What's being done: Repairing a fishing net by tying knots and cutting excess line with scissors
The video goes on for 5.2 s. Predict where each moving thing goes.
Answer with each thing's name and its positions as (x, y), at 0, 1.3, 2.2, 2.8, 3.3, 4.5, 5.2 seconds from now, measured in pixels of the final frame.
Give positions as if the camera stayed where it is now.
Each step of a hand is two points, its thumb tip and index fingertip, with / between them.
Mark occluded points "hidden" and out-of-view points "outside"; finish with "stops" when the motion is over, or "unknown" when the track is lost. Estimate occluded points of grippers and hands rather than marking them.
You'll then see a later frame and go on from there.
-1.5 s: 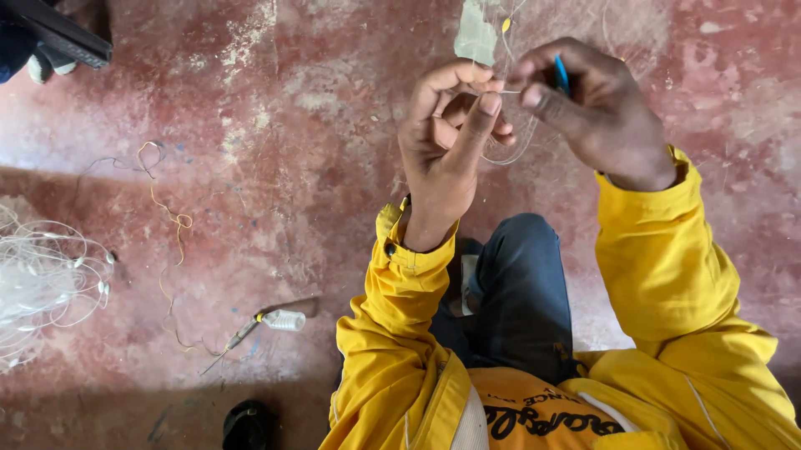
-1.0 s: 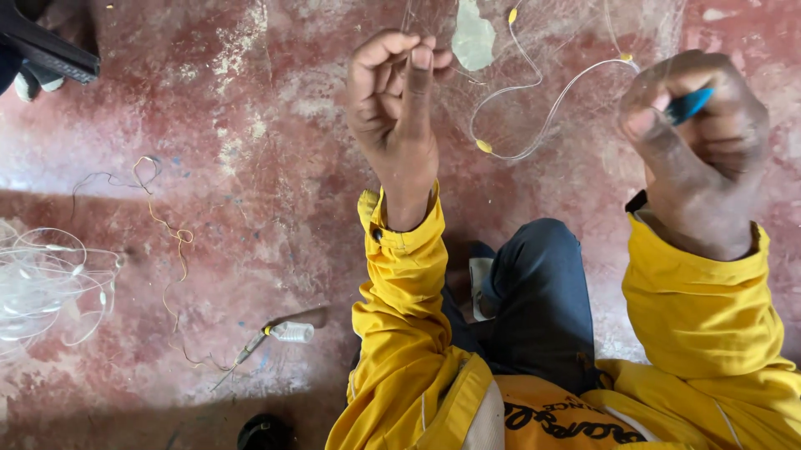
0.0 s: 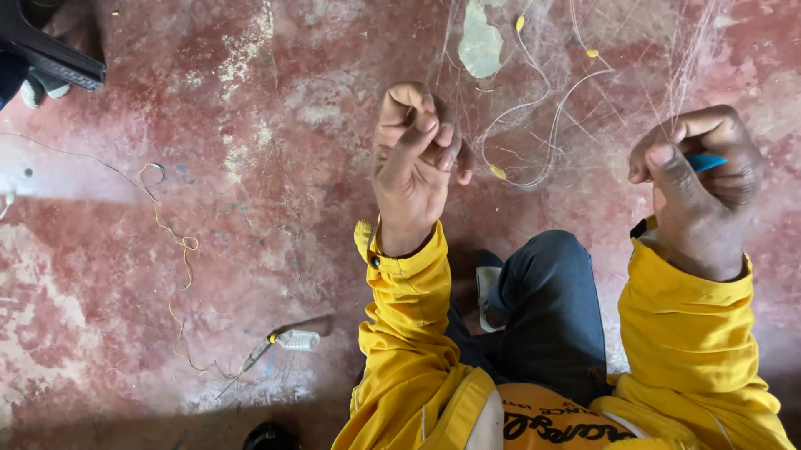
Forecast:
blue netting needle: (703, 162) (676, 138) (546, 114) (589, 130) (596, 140) (608, 149) (604, 128)
clear fishing net with yellow floats: (557, 87) (549, 78) (524, 56) (522, 65) (540, 59) (562, 60) (557, 55)
left hand: (432, 119)/(428, 112) (438, 125)/(436, 111) (456, 141)/(456, 132) (404, 121)/(398, 107) (423, 111)/(428, 101) (443, 122)/(446, 112) (450, 122)/(450, 117)
right hand: (659, 143)/(674, 145) (639, 125)/(637, 120) (492, 108)/(501, 80) (533, 120)/(560, 117) (542, 129)/(573, 122) (562, 140)/(592, 125) (558, 115)/(584, 102)

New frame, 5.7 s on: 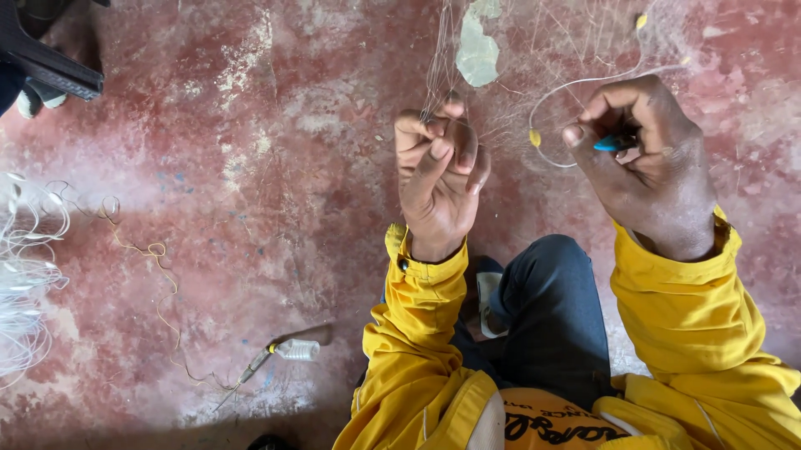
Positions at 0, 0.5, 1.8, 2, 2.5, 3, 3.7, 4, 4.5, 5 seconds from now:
blue netting needle: (613, 144) (611, 144) (545, 132) (536, 126) (658, 95) (662, 93) (687, 97) (730, 58) (575, 118) (561, 123)
clear fishing net with yellow floats: (551, 72) (543, 72) (562, 58) (573, 51) (554, 62) (547, 67) (550, 62) (542, 62) (516, 64) (522, 46)
left hand: (446, 146)/(428, 138) (461, 149)/(447, 144) (477, 179)/(476, 171) (497, 172)/(496, 166) (494, 146)/(488, 155) (469, 135)/(465, 143) (479, 135)/(476, 142) (477, 134)/(467, 144) (462, 127)/(443, 143) (461, 127)/(448, 139)
right hand: (571, 128)/(592, 119) (566, 129)/(587, 115) (525, 141)/(538, 122) (537, 141)/(538, 104) (696, 87)/(689, 72) (694, 80)/(673, 82) (715, 87)/(697, 80) (657, 73)/(657, 59) (524, 83)/(509, 102) (495, 104)/(489, 94)

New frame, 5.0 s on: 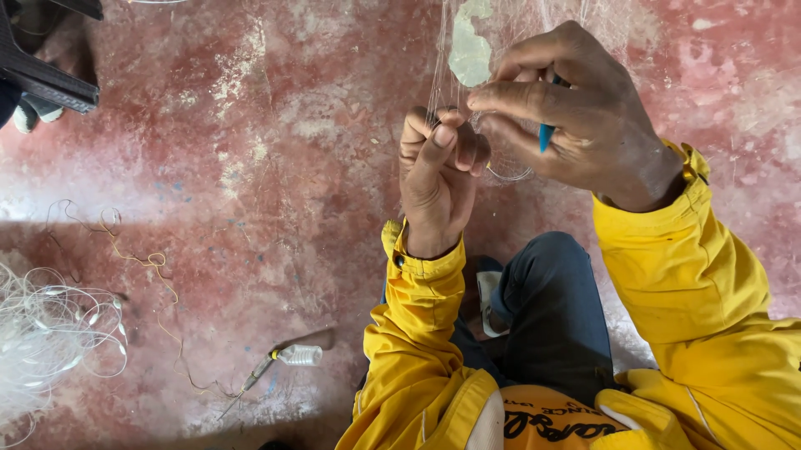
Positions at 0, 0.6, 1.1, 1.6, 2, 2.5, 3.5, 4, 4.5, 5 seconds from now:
blue netting needle: (548, 125) (553, 147) (577, 112) (559, 81) (575, 85) (562, 100) (522, 117) (530, 116) (530, 108) (498, 77)
clear fishing net with yellow floats: (507, 50) (523, 66) (515, 53) (515, 34) (520, 33) (530, 37) (530, 38) (538, 35) (540, 35) (530, 24)
left hand: (450, 132)/(438, 143) (458, 125)/(451, 129) (464, 132)/(456, 137) (482, 144)/(467, 149) (462, 128)/(456, 129) (451, 117)/(463, 97) (448, 142)/(456, 137) (455, 135)/(467, 131) (460, 135)/(472, 125) (464, 115)/(477, 103)
right hand: (482, 108)/(475, 99) (496, 133)/(498, 132) (518, 113)/(516, 84) (476, 96)/(483, 97) (494, 98)/(505, 101) (485, 108)/(488, 110) (495, 119)/(492, 105) (505, 116)/(503, 102) (511, 111)/(513, 94) (495, 87)/(499, 70)

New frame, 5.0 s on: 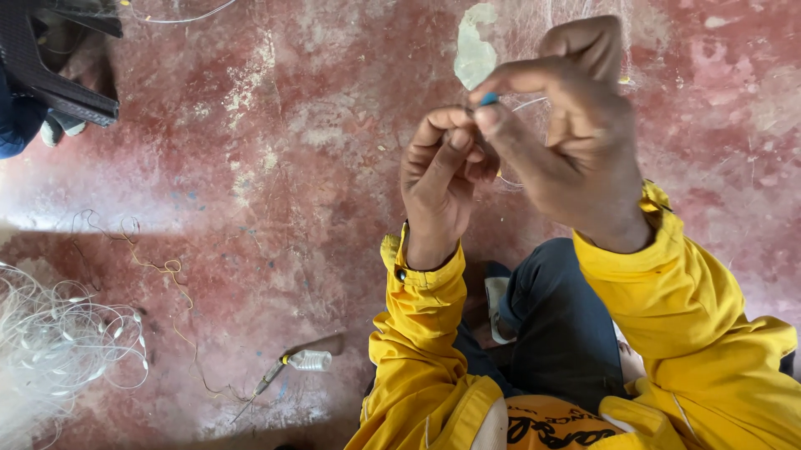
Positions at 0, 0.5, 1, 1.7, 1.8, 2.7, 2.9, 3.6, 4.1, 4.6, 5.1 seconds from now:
blue netting needle: (489, 100) (579, 77) (577, 93) (537, 154) (517, 159) (602, 185) (601, 168) (522, 147) (554, 119) (553, 128) (535, 112)
clear fishing net with yellow floats: (523, 44) (503, 71) (493, 76) (490, 73) (492, 72) (506, 82) (507, 82) (509, 66) (503, 64) (507, 63) (496, 57)
left hand: (459, 134)/(472, 122) (437, 125)/(452, 105) (434, 133)/(448, 107) (425, 126)/(421, 142) (428, 128)/(425, 140) (446, 127)/(447, 133) (447, 129)/(445, 135) (456, 134)/(450, 138) (438, 123)/(434, 102) (446, 125)/(430, 101) (458, 133)/(438, 111)
right hand: (486, 110)/(491, 92) (612, 59)/(641, 38) (603, 74)/(614, 59) (487, 156)/(478, 148) (475, 155)/(466, 139) (506, 180)/(507, 165) (512, 194)/(535, 135) (486, 110)/(485, 111) (506, 131)/(503, 126) (511, 141)/(506, 133) (493, 122)/(487, 114)

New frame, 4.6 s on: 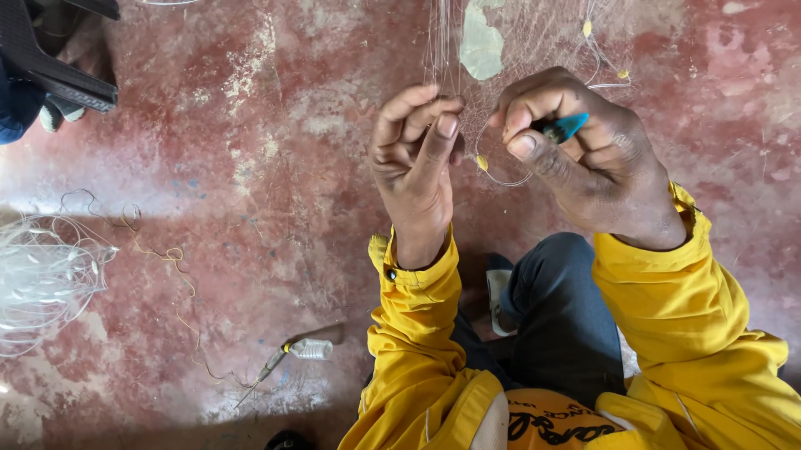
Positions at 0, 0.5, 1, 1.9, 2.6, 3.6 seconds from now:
blue netting needle: (563, 127) (544, 111) (534, 109) (534, 145) (514, 244) (603, 201)
clear fishing net with yellow floats: (516, 56) (504, 50) (498, 53) (495, 82) (497, 92) (490, 96)
left hand: (449, 121)/(433, 96) (462, 130)/(441, 107) (466, 131)/(446, 107) (455, 118)/(436, 88) (452, 118)/(435, 87) (438, 116)/(419, 81)
right hand: (517, 141)/(512, 132) (499, 120)/(493, 111) (489, 119)/(485, 110) (484, 157)/(482, 146) (478, 234)/(468, 227) (548, 208)/(529, 192)

